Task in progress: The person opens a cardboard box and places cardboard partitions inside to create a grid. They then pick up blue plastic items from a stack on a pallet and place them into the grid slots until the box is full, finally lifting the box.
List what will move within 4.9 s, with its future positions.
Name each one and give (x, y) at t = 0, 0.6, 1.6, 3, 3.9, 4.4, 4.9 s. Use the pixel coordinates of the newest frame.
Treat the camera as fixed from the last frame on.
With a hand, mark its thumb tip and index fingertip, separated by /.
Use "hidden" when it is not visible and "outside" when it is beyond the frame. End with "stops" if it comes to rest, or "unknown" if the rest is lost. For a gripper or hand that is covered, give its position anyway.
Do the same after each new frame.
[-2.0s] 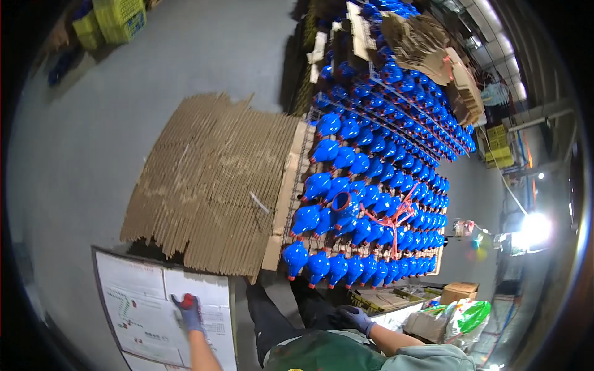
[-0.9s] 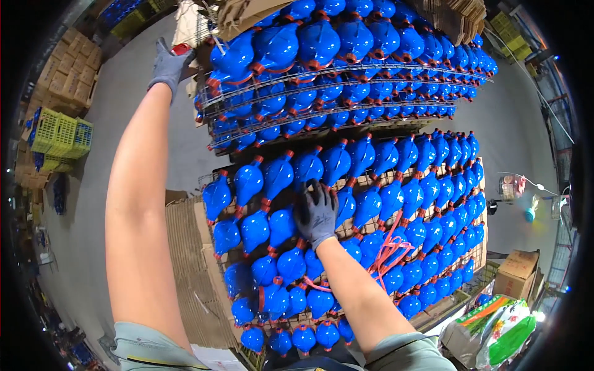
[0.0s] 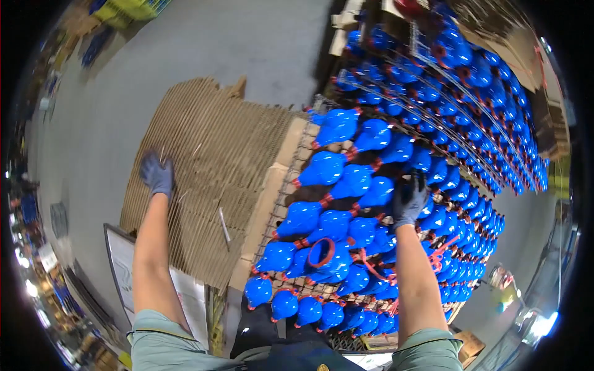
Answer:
cardboard box with green print: hidden (142, 182) outside outside outside outside outside
left hand: (172, 154)/(156, 144) (138, 198)/(134, 194) (184, 370)/(200, 352) outside outside outside outside
right hand: (402, 182)/(415, 171) (309, 304)/(308, 294) outside outside outside outside outside

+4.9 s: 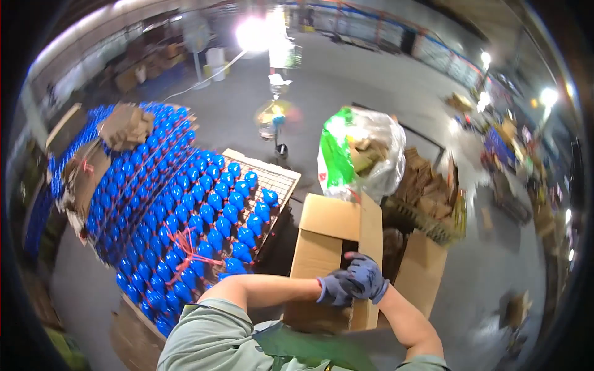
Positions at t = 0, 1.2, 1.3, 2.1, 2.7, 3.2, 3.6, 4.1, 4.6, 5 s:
cardboard box with green print: (336, 260) (335, 257) (328, 259) (268, 207) (316, 254) (316, 255) (310, 255) (336, 264) (275, 251) (295, 265)
left hand: (353, 300)/(362, 290) (328, 292)/(328, 281) (328, 291)/(330, 273) (265, 261)/(268, 258) (284, 277)/(287, 268) (273, 261)/(279, 257) (262, 265)/(269, 259) (306, 277)/(303, 258) (250, 270)/(252, 257) (270, 281)/(269, 264)
right hand: (342, 284)/(343, 279) (335, 266)/(326, 249) (332, 267)/(324, 250) (336, 280)/(344, 254) (366, 306)/(378, 291) (316, 341)/(320, 330) (320, 327)/(324, 316) (336, 326)/(336, 317) (295, 316)/(292, 309) (312, 329)/(312, 325)

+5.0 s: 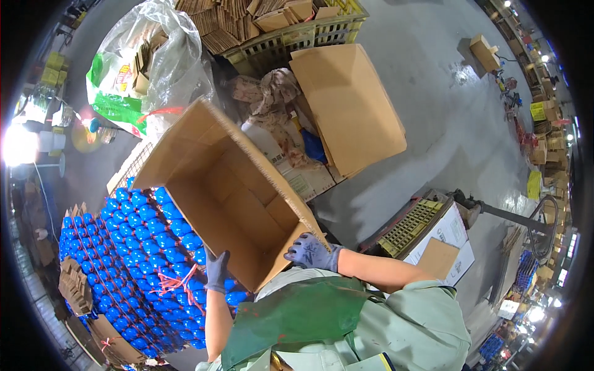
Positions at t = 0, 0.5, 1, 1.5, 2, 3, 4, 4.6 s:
cardboard box with green print: (232, 199) (249, 177) (257, 168) (257, 170) (254, 170) (246, 175) (246, 175) (254, 170)
cardboard liner sheet: (349, 107) (349, 107) (353, 91) (263, 171) (243, 183) (297, 162) (333, 125) (253, 157)
pink plastic string bundle: (176, 283) (176, 283) (176, 283) (176, 283) (176, 283) (173, 292) (264, 177) hidden
left hand: (225, 252)/(209, 238) (227, 224)/(209, 215) (250, 244)/(221, 226) (264, 246)/(230, 230) (245, 254)/(234, 242) (166, 296)/(166, 297) (250, 185)/(252, 166) (238, 235)/(216, 215)
right hand: (294, 261)/(289, 256) (325, 145)/(334, 119) (374, 153)/(377, 123) (308, 202)/(298, 167) (224, 246)/(212, 239) (298, 172)/(315, 154) (348, 201)/(360, 180) (232, 193)/(223, 170)

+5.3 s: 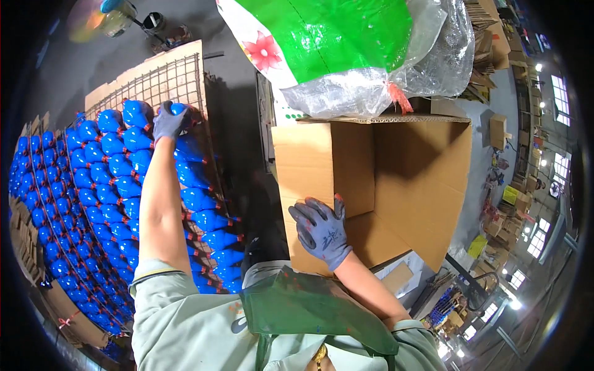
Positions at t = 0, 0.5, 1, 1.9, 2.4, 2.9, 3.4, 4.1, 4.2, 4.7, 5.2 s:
blue housing with red ends: (180, 114) (273, 203) hidden hidden hidden hidden (326, 215) stops
blue housing with red ends: (188, 148) (188, 148) (183, 146) (353, 237) (344, 199) (347, 202) (351, 206) stops
blue housing with red ends: (192, 174) (192, 174) (192, 174) (190, 172) (193, 175) (344, 243) (361, 188) (395, 213) (395, 213) hidden hidden
cardboard partition sheet: (452, 164) (452, 164) (452, 164) (452, 164) (452, 164) (452, 164) (452, 164) (443, 158) (468, 164) (461, 226) (392, 171)
cardboard partition sheet: hidden hidden hidden hidden hidden hidden hidden hidden hidden (448, 229) (219, 201)
left hand: (184, 111)/(166, 104) (256, 213)/(266, 178) (195, 139)/(166, 134) (201, 169)/(174, 160) (206, 185)/(175, 167) (324, 248)/(342, 234) (335, 233)/(349, 209) (331, 223)/(346, 203) (334, 222)/(349, 203) (347, 236)/(335, 204) (208, 265)/(197, 247)
right hand: (300, 227)/(292, 210) (311, 258)/(329, 193) (329, 222)/(329, 201) (373, 260)/(362, 217) (347, 211)/(345, 194) (375, 263)/(362, 213) (365, 201)/(359, 190) (430, 191)/(446, 172) (455, 204)/(473, 189) (462, 284)/(476, 259) (397, 212)/(406, 195)

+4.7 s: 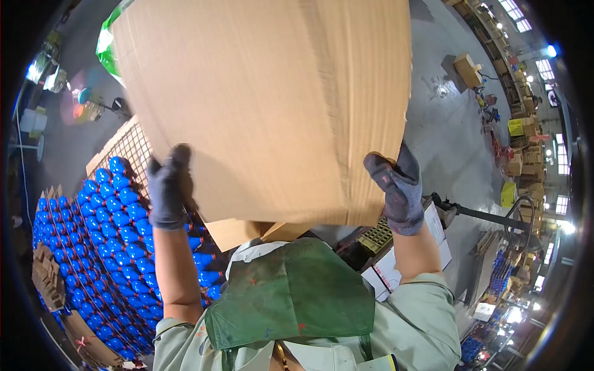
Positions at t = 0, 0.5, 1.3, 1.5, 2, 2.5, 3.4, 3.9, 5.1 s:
cardboard box with green print: (268, 143) (270, 146) (270, 146) (270, 146) (270, 146) (252, 159) (262, 146) hidden (256, 142)
cardboard partition sheet: (306, 107) (281, 127) (244, 137) (257, 137) (274, 133) hidden hidden hidden (276, 129)
cardboard partition sheet: (237, 107) (141, 181) (153, 173) (155, 169) (189, 156) (255, 137) (252, 143) (255, 144) (234, 126)
left hand: (173, 155)/(170, 143) (139, 226)/(137, 219) (149, 225)/(147, 216) (151, 222)/(148, 212) (172, 213)/(169, 204) (236, 191)/(209, 168) (245, 197)/(218, 169) unknown
right hand: (376, 173)/(378, 133) (301, 156)/(306, 138) (283, 170)/(277, 149) (292, 161)/(292, 143) (288, 157)/(291, 139) (323, 173)/(317, 160) (283, 175)/(292, 172) (289, 170)/(297, 167) (289, 185)/(301, 169)

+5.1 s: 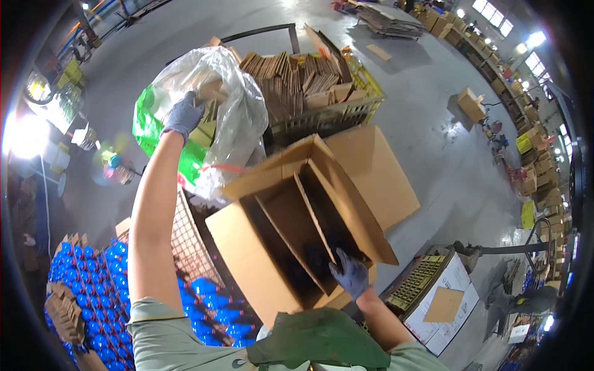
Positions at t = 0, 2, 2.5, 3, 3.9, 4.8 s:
cardboard partition sheet: (316, 218) (312, 227) (312, 227) (287, 214) (296, 224) (296, 224)
bunch of small cardboard dividers: (208, 93) (288, 297) (313, 303) (293, 293) (301, 269) (198, 257)
left hand: (201, 106)/(191, 94) (297, 264)/(295, 258) (307, 248)/(306, 242) (326, 230)/(327, 227) (297, 265)/(280, 239) (159, 228)/(149, 225)
right hand: (329, 266)/(338, 251) (310, 278)/(298, 278) (333, 277)/(313, 275) (314, 268)/(299, 271) (302, 272)/(293, 261) (267, 284)/(259, 276)

